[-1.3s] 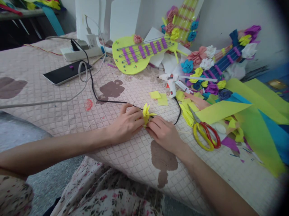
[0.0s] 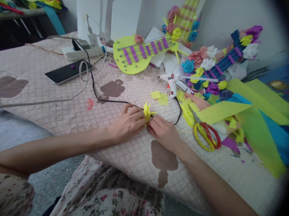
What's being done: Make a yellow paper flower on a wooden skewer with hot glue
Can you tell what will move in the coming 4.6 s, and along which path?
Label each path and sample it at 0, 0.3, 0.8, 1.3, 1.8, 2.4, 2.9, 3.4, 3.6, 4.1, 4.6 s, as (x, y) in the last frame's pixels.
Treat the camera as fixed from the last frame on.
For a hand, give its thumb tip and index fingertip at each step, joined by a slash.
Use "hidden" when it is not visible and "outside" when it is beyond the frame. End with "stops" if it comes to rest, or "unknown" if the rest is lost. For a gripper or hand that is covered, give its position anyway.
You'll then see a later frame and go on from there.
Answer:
wooden skewer: hidden hidden (166, 129) (167, 130) (167, 130) (167, 130) (167, 130) (167, 130) (168, 130) (170, 127) (170, 124)

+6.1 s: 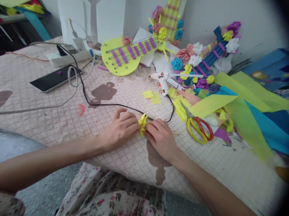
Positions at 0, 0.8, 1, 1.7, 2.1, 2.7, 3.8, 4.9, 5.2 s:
wooden skewer: (160, 130) (161, 132) (161, 133) (162, 135) (162, 137) (162, 138) (163, 140) (164, 138) (164, 138)
left hand: (140, 129)/(140, 130) (140, 129)/(140, 130) (139, 129)/(140, 129) (142, 130)/(140, 130) (141, 131)/(140, 131) (140, 130)/(140, 132) (142, 132)/(146, 133) (142, 129)/(143, 130) (142, 130)/(143, 129)

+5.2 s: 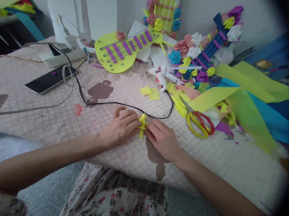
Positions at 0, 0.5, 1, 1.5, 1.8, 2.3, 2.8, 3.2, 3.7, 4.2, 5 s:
yellow paper flower: (143, 124) (142, 126) (142, 125) (141, 127) (140, 126) (133, 124) (132, 125) (133, 125) (132, 124) stops
wooden skewer: (163, 134) (163, 134) (163, 134) (159, 138) (180, 136) (183, 127) (186, 126) (177, 118) stops
white hot glue gun: (160, 74) (160, 74) (160, 74) (160, 74) (160, 74) (160, 74) (160, 74) (160, 74) (161, 73) (174, 129) (161, 132)
left hand: (140, 127)/(141, 126) (139, 126)/(140, 127) (139, 127)/(139, 127) (136, 127)/(137, 128) (134, 127)/(136, 128) (126, 126)/(130, 128) (126, 127)/(129, 128) (126, 126)/(130, 128) (123, 125)/(128, 128) stops
right hand: (147, 130)/(148, 133) (145, 130)/(146, 132) (147, 131)/(147, 133) (157, 138)/(155, 139) (180, 138)/(176, 134) (180, 121)/(177, 115) (184, 117)/(181, 112) (173, 95)/(174, 91) (157, 85)/(159, 88) (171, 146)/(171, 142) (162, 144)/(166, 144)

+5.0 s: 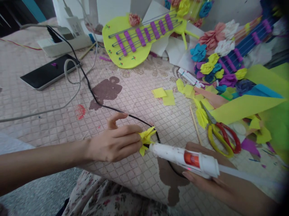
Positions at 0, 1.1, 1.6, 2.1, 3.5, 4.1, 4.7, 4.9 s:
white hot glue gun: (186, 160) (202, 157) (192, 89) (177, 78) stops
left hand: (136, 143)/(140, 146) (138, 140)/(143, 142) (141, 137)/(142, 139) (144, 137)/(144, 138) (145, 136)/(151, 129) (144, 135)/(149, 129) (138, 135)/(145, 128) (135, 134)/(139, 130)
right hand: (184, 171)/(189, 172) (193, 168)/(191, 161) (186, 98)/(183, 95) (176, 89)/(179, 82) (152, 138)/(150, 123) stops

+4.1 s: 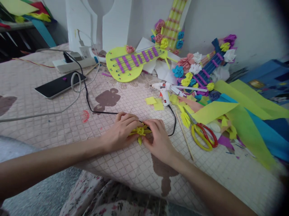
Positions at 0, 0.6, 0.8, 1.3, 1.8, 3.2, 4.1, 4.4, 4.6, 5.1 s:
yellow paper flower: (140, 131) (140, 132) (140, 132) (141, 133) (142, 134) (149, 133) (148, 135) (147, 127) (146, 126) (145, 124)
wooden skewer: (185, 136) (185, 136) (185, 136) (185, 136) (185, 136) hidden (167, 113) stops
left hand: (139, 133)/(143, 128) (134, 132)/(140, 126) (132, 131)/(135, 128) (134, 136)/(133, 133) (131, 135)/(132, 137) (143, 122)/(143, 125) (144, 123)/(143, 126) (143, 117)/(142, 120) (142, 116)/(141, 119) (138, 112)/(141, 115)
right hand: (145, 136)/(142, 124) (145, 137)/(142, 124) (146, 137)/(142, 124) (160, 130)/(157, 120) (174, 124)/(170, 122) (191, 130)/(193, 131) (168, 116)/(168, 119) (167, 116)/(166, 116) (168, 117)/(165, 117) (169, 118)/(165, 117)

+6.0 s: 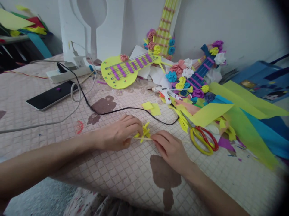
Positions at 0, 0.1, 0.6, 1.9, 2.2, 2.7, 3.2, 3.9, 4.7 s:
wooden skewer: (156, 140) (155, 140) (157, 141) (159, 142) (159, 142) (162, 142) (163, 142) (163, 142) (163, 144)
left hand: (130, 137)/(141, 137) (133, 140)/(141, 139) (138, 139)/(141, 138) (140, 138)/(142, 140) (140, 138)/(143, 140) (140, 137)/(140, 139) (142, 139)/(142, 141) stops
right hand: (156, 142)/(150, 140) (156, 142)/(150, 139) (153, 142)/(149, 140) (151, 142)/(148, 141) (152, 142)/(148, 141) (150, 143)/(148, 141) (148, 143)/(147, 141) stops

